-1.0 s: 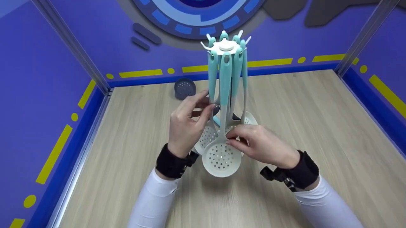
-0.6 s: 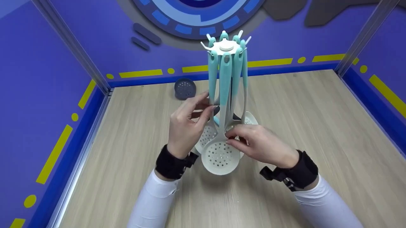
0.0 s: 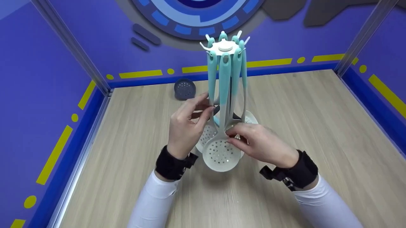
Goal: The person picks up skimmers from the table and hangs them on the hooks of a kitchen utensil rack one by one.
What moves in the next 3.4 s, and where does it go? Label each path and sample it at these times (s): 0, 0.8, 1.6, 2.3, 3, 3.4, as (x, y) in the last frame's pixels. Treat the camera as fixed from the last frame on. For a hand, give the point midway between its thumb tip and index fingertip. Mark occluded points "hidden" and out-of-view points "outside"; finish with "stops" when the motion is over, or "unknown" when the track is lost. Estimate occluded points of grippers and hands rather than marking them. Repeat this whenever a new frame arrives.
left hand: (213, 104) (213, 105) (211, 105) (196, 102) (185, 102) (179, 100)
right hand: (229, 142) (230, 141) (230, 140) (234, 136) (255, 127) (263, 123)

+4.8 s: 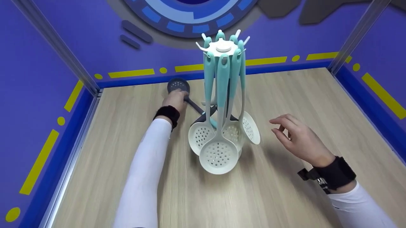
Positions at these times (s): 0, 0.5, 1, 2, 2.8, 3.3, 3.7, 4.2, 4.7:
dark gray skimmer with teal handle: (191, 103) (190, 105) (181, 101) (160, 91) (164, 75) (171, 79) (180, 82) (180, 85) hidden
left hand: (190, 102) (195, 108) (187, 105) (168, 94) (169, 80) (173, 78) (183, 85) (183, 89) unknown

